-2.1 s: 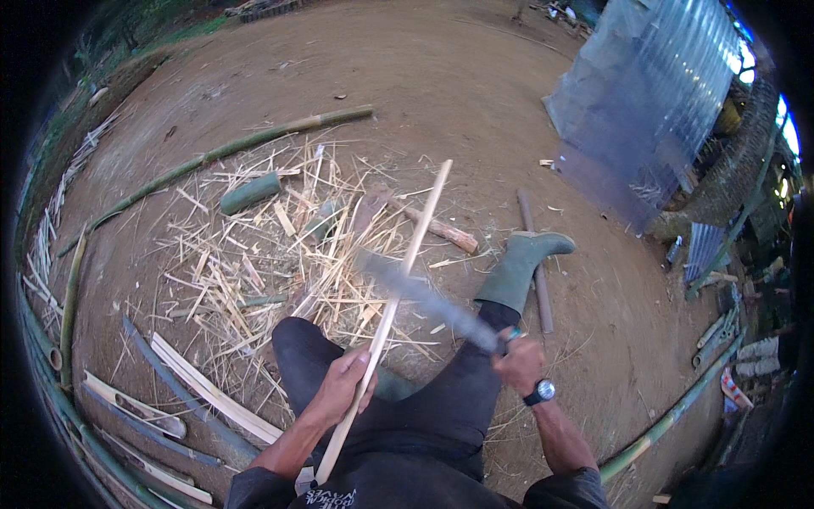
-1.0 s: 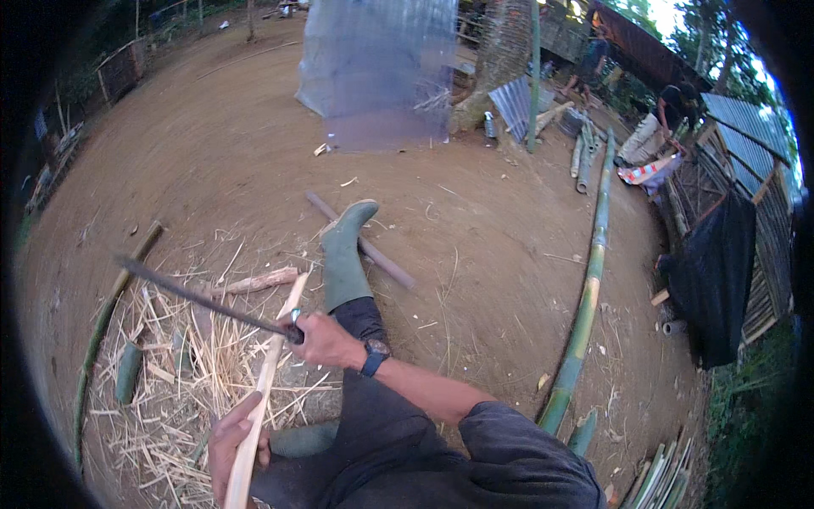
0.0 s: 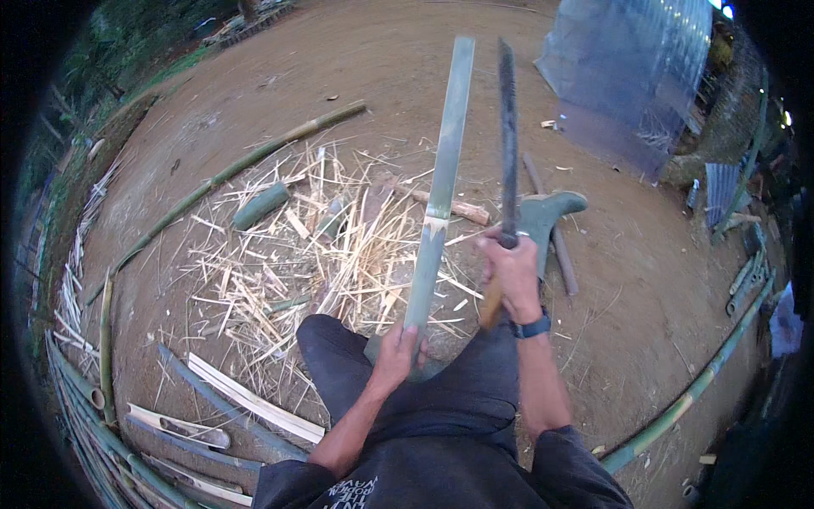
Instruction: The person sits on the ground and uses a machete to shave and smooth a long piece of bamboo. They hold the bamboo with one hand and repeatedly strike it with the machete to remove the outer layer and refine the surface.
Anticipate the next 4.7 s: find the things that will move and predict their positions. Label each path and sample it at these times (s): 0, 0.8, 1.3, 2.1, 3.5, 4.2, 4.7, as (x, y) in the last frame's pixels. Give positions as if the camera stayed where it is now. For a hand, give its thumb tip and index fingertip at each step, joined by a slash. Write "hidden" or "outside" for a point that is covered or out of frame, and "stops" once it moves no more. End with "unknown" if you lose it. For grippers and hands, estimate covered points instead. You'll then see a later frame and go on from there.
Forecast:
machete with wooden handle: (509, 191) (459, 262) (485, 229) (452, 281) (567, 153) (418, 284) (457, 187)
split bamboo slat: (436, 223) (406, 254) (416, 259) (416, 233) (388, 205) (361, 236) (391, 257)
left hand: (414, 325)/(422, 333) (375, 352)/(390, 369) (371, 374)/(377, 392) (370, 366)/(378, 378) (373, 396)/(379, 392) (341, 334)/(358, 361) (352, 360)/(364, 391)
right hand: (481, 243)/(486, 243) (514, 296)/(518, 283) (532, 272)/(535, 259) (520, 297)/(527, 286) (565, 200)/(568, 200) (493, 290)/(495, 277) (515, 238)/(520, 227)

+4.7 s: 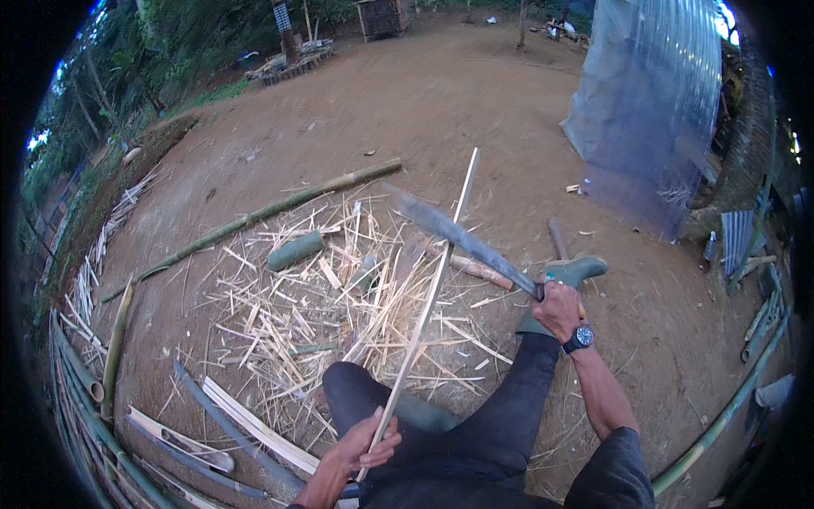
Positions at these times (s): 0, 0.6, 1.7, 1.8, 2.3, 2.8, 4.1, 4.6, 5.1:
machete with wooden handle: (486, 256) (478, 324) (532, 244) (579, 233) (480, 329) (518, 293) (563, 251) (496, 371) (484, 383)
split bamboo slat: (424, 318) (429, 324) (434, 334) (440, 333) (436, 317) (444, 322) (438, 332) (412, 291) (420, 306)
left hand: (378, 407)/(386, 436) (387, 406)/(394, 435) (392, 426)/(396, 437) (392, 433)/(397, 444) (402, 413)/(402, 426) (406, 417)/(406, 428) (412, 418)/(415, 419) (421, 329)/(424, 324) (435, 337)/(436, 332)
right hand: (536, 304)/(542, 294) (534, 340)/(539, 333) (563, 295)/(569, 291) (582, 269)/(587, 269) (538, 344)/(541, 334) (558, 336)/(563, 326) (565, 290)/(572, 290) (511, 409)/(519, 397) (499, 417)/(510, 406)

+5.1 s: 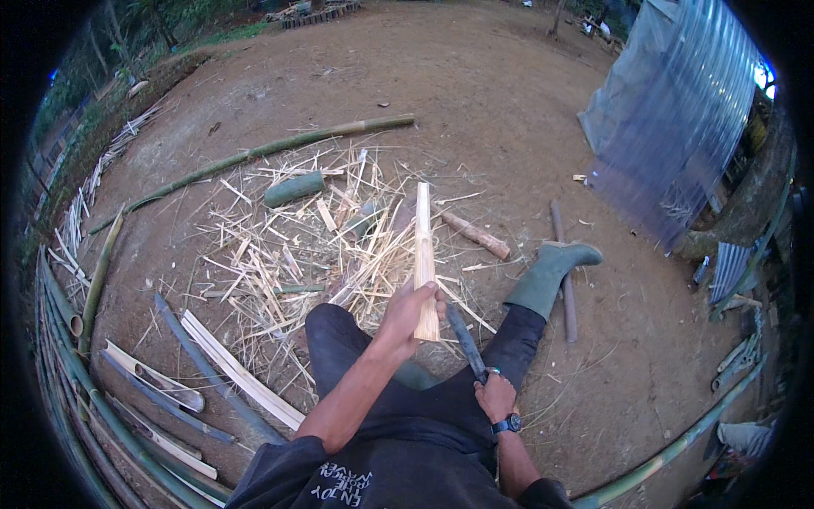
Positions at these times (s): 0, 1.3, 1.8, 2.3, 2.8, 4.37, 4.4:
split bamboo slat: (424, 252) (492, 229) (484, 234) (465, 272) (473, 295) (550, 414) (550, 414)
left hand: (434, 285)/(435, 282) (425, 356)/(431, 346) (433, 343)/(439, 340) (447, 348)/(461, 369) (469, 364)/(479, 356) (249, 324)/(254, 325) (243, 332)/(246, 331)
right hand: (477, 384)/(490, 375) (486, 272)/(480, 272) (503, 272)/(486, 276) (466, 287)/(457, 282) (483, 293)/(465, 289) (509, 360)/(515, 351) (499, 364)/(507, 354)

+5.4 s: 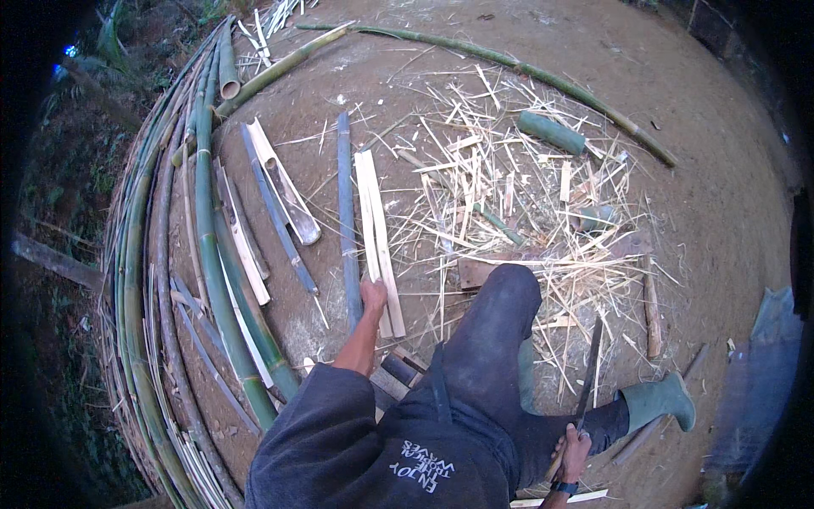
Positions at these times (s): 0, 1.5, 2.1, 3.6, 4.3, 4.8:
machete with wooden handle: (585, 394) (652, 363) (620, 386) (689, 386) (647, 398) (688, 384)
split bamboo slat: (371, 244) (625, 335) (629, 345) (625, 374) (642, 366) (640, 365)
left hand: (384, 279)/(381, 279) (540, 378)/(534, 378) (551, 387)/(545, 390) (510, 405)/(507, 405) (532, 389)/(531, 401) (529, 390)/(530, 400)
right hand: (573, 426)/(571, 436) (625, 417)/(638, 412) (617, 424)/(630, 415) (654, 426)/(662, 424) (619, 440)/(634, 433) (643, 434)/(656, 429)

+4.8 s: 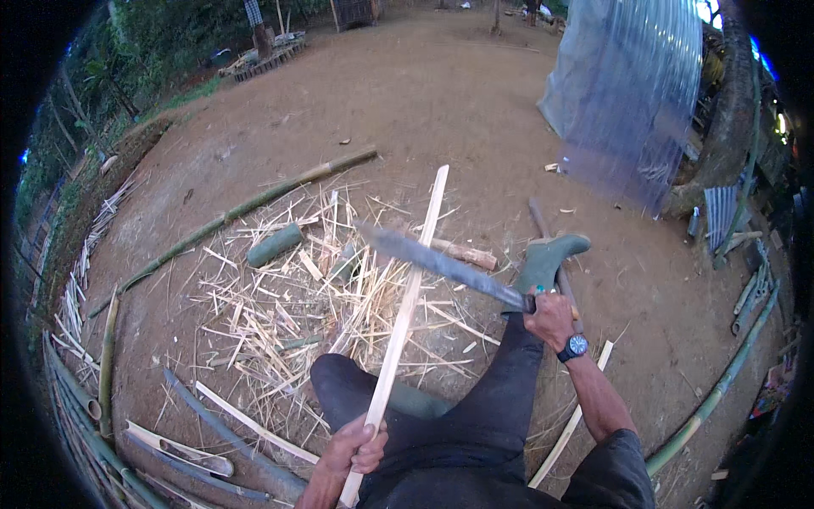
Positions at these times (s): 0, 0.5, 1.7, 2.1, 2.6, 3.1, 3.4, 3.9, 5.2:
machete with wooden handle: (471, 276) (508, 241) (472, 301) (553, 212) (457, 321) (466, 293) (495, 252) (488, 263) (495, 261)
split bamboo slat: (401, 331) (413, 329) (412, 328) (427, 328) (412, 314) (413, 320) (423, 321) stops
left hand: (367, 427)/(382, 428) (383, 432)/(393, 431) (377, 428)/(388, 429) (387, 439)/(396, 431) (394, 414)/(390, 385) (393, 417)/(387, 388) (391, 428)/(387, 399) stops
right hand: (530, 318)/(531, 303) (546, 297)/(552, 290) (531, 321)/(536, 308) (561, 266)/(569, 266) (523, 331)/(523, 313) (529, 318)/(531, 302) (539, 295)/(543, 285) (542, 295)/(546, 286) (540, 299)/(546, 293)

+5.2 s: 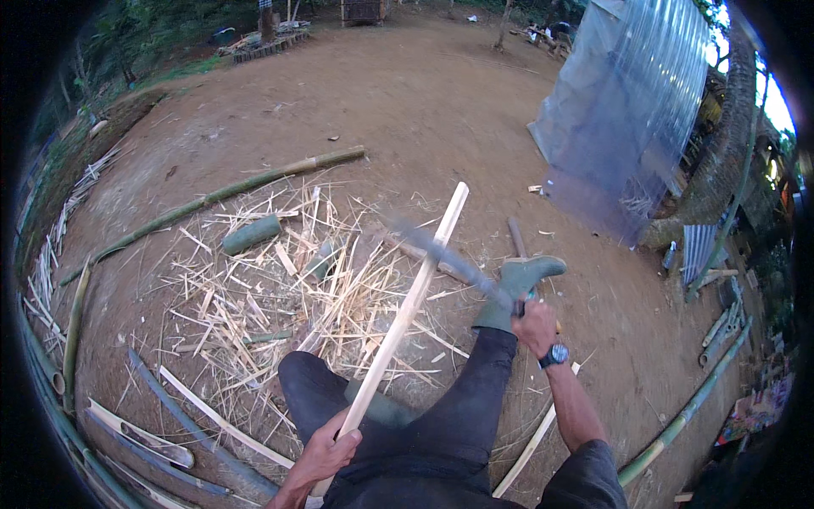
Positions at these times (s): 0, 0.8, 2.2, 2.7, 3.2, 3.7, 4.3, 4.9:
machete with wooden handle: (474, 275) (449, 314) (529, 234) (433, 333) (473, 275) (545, 238) (466, 313) (537, 309)
split bamboo slat: (397, 328) (393, 335) (420, 342) (396, 328) (392, 332) (401, 329) (336, 282) (393, 397)
left hand: (360, 435)/(359, 409) (359, 435)/(364, 416) (359, 449)/(366, 433) (362, 426)/(360, 399) (357, 424)/(353, 396) (362, 430)/(361, 408) (388, 339)/(389, 328) (379, 408)/(383, 405)
right hand: (515, 317)/(521, 311) (510, 332)/(515, 323) (545, 288)/(552, 284) (502, 345)/(506, 330) (515, 326)/(522, 316) (550, 285)/(554, 286) (445, 386)/(443, 383) (519, 356)/(522, 354)

